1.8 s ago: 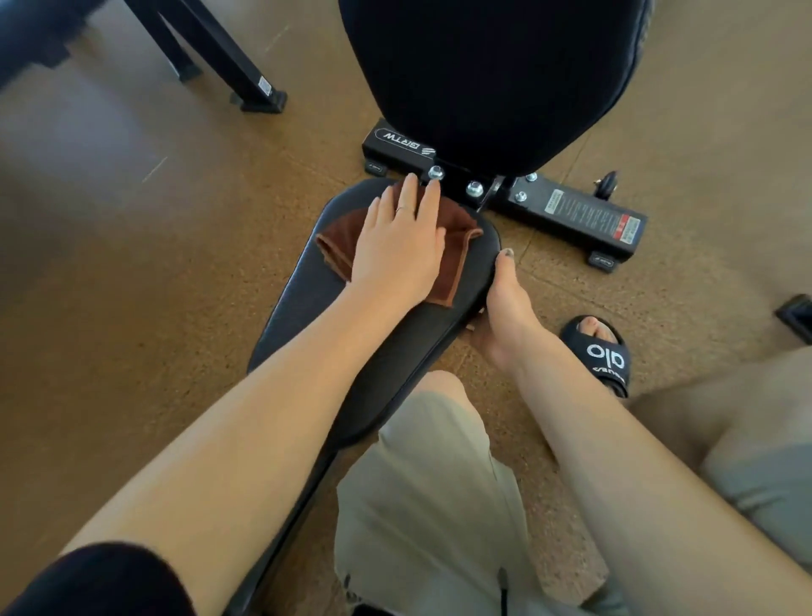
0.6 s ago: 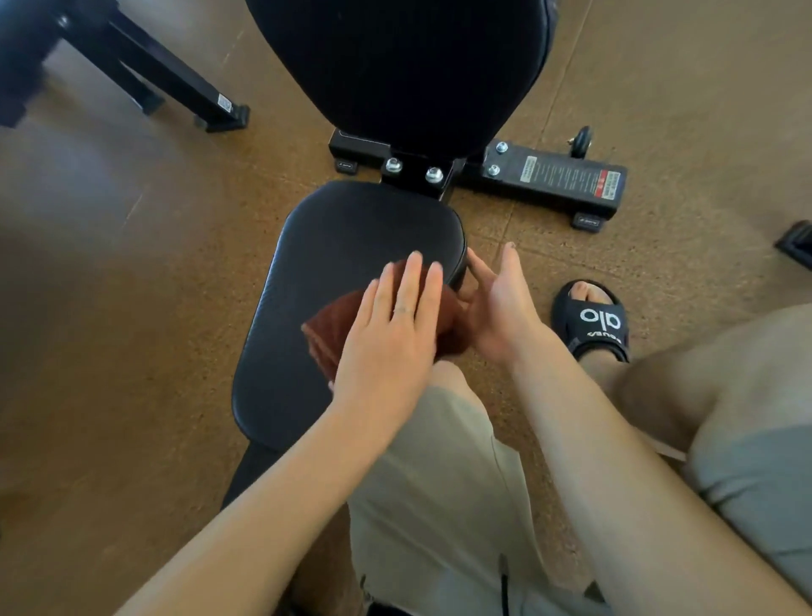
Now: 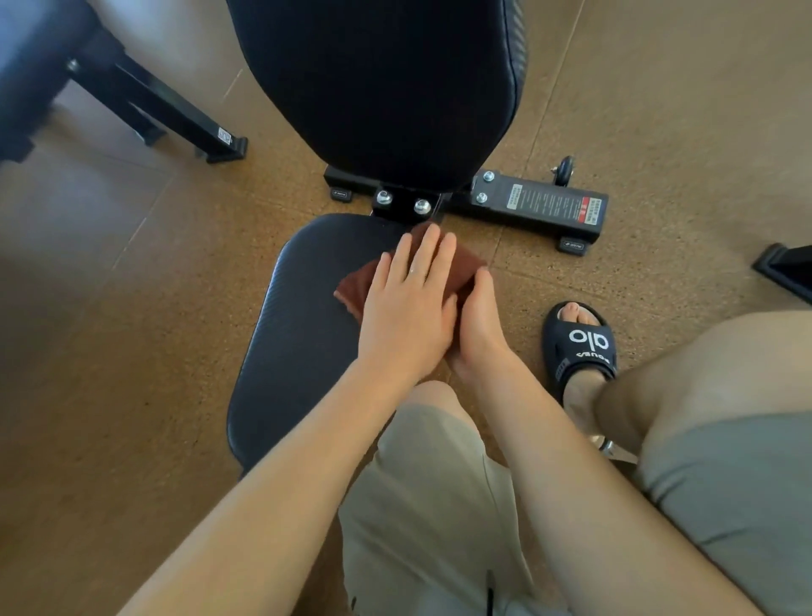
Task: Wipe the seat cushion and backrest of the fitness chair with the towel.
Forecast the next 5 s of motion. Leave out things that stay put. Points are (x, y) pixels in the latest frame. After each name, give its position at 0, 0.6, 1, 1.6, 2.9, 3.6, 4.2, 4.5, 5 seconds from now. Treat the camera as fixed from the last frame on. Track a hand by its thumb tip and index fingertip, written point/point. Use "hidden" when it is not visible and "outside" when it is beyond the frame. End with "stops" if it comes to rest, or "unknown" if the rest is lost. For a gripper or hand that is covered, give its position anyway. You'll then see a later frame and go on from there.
brown towel: (411, 277) (414, 253) (384, 233) (325, 327) (288, 333) (292, 338) (405, 294) (409, 267) (369, 174)
left hand: (450, 290)/(443, 236) (449, 229)/(438, 209) (400, 203)/(379, 201) (345, 317)/(329, 271) (274, 319)/(245, 305) (314, 314)/(279, 282) (451, 292)/(419, 243) (440, 232)/(406, 207) (327, 144)/(336, 152)
right hand: (484, 266)/(439, 276) (479, 254)/(448, 267) (459, 251)/(448, 272) (455, 258)/(445, 288) (409, 306)/(454, 298) (401, 312)/(441, 313) (464, 243)/(451, 267) (515, 139)/(488, 160) (535, 24)/(507, 62)

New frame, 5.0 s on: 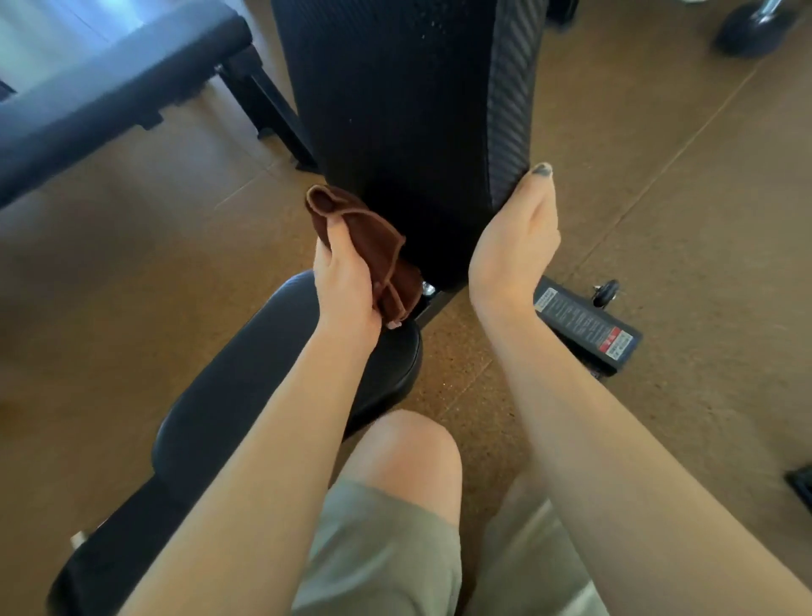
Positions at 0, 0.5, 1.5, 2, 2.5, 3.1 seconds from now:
brown towel: (368, 251) (365, 185) (412, 269) (394, 226) (353, 63) outside
left hand: (332, 218)/(348, 222) (343, 175)/(329, 170) (383, 242)/(407, 263) (361, 206)/(353, 200) (363, 77)/(307, 1) outside
right hand: (542, 183)/(504, 207) (544, 188)/(510, 216) (546, 208)/(504, 193) (549, 147)/(514, 150) (553, 29)/(502, 41) (568, 36)/(490, 58)

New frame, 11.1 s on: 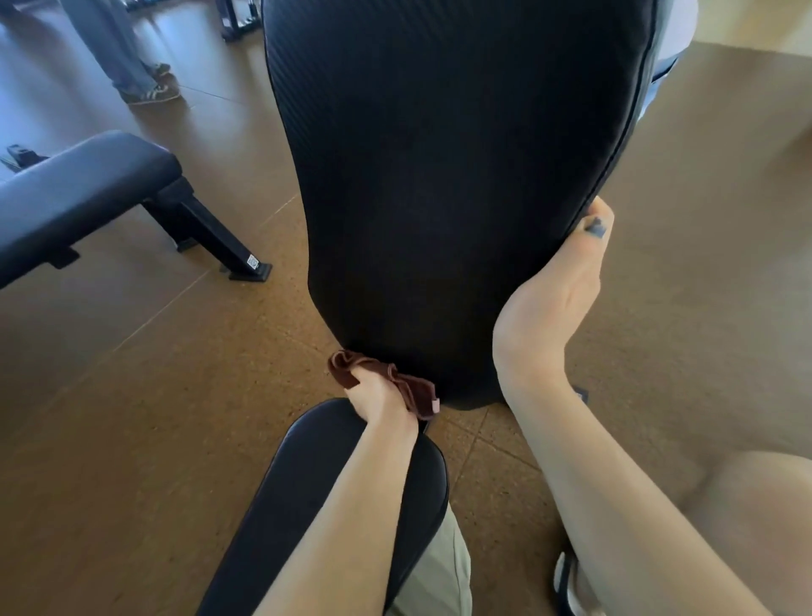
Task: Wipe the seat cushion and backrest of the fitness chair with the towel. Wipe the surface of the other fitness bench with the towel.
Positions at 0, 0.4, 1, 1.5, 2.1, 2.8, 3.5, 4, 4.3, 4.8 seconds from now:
brown towel: hidden hidden (472, 390) (427, 297) hidden hidden outside outside outside outside

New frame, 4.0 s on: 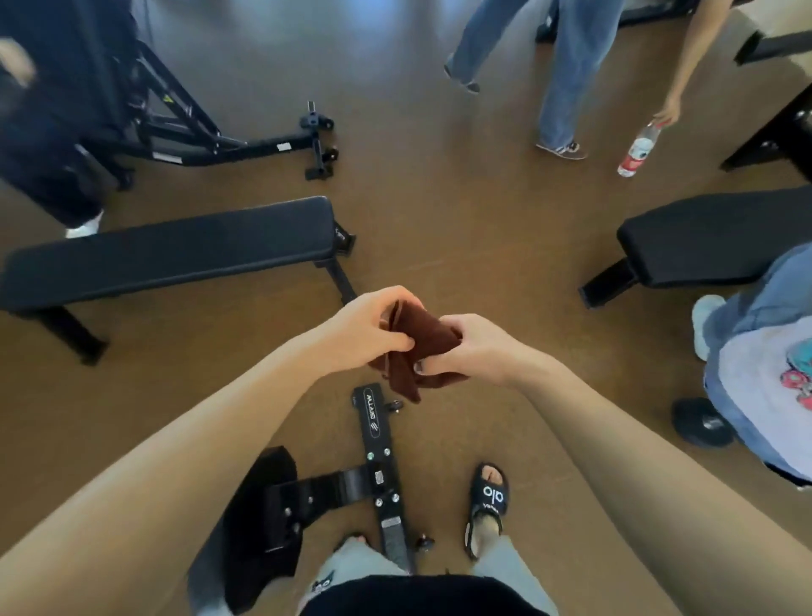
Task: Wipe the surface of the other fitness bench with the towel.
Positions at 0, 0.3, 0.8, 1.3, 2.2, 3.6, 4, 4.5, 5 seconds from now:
brown towel: (417, 348) (430, 295) (394, 222) (345, 165) (292, 186) (298, 215) (304, 223) (314, 232) (316, 225)
left hand: (409, 339)/(425, 316) (421, 288)/(430, 267) (381, 219)/(388, 207) (333, 164)/(333, 160) (264, 218)/(258, 213) (282, 239)/(282, 237) stops
right hand: (421, 370)/(425, 353) (447, 304)/(441, 299) (405, 223)/(398, 222) (354, 166)/(348, 169) (304, 201)/(297, 185) (293, 221)/(292, 210) (303, 225)/(299, 217) (313, 236)/(310, 228) (315, 232)/(314, 221)

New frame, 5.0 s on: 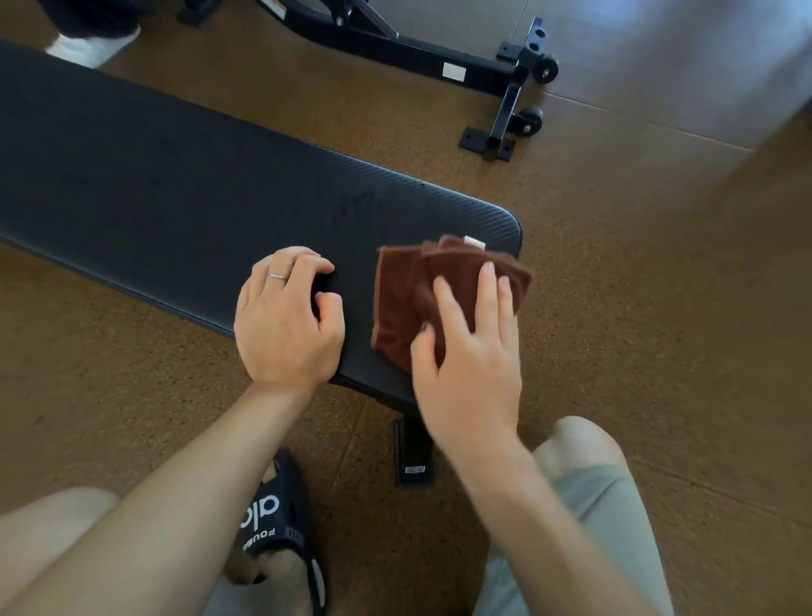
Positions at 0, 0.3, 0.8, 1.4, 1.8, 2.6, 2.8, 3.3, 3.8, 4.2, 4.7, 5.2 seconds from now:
brown towel: (447, 302) (461, 247) (445, 320) (429, 343) (441, 292) (395, 331) (377, 334) (270, 279) (298, 301) (301, 317) (252, 221) (240, 198)
left hand: (320, 291)/(325, 272) (318, 289)/(324, 271) (318, 290)/(325, 271) (314, 296)/(324, 273) (315, 297)/(324, 276) (308, 283)/(324, 274) (207, 225)/(220, 226) (175, 214)/(199, 225) (179, 217)/(200, 227) (174, 219)/(197, 228) (174, 219)/(192, 224) (169, 218)/(188, 223)
right hand: (432, 326)/(446, 281) (456, 253)/(463, 220) (437, 333)/(446, 290) (423, 358)/(426, 313) (426, 318)/(433, 274) (373, 361)/(383, 309) (352, 389)/(367, 320) (242, 337)/(255, 275) (273, 350)/(291, 290) (299, 364)/(305, 310) (231, 234)/(243, 204) (216, 203)/(229, 177)

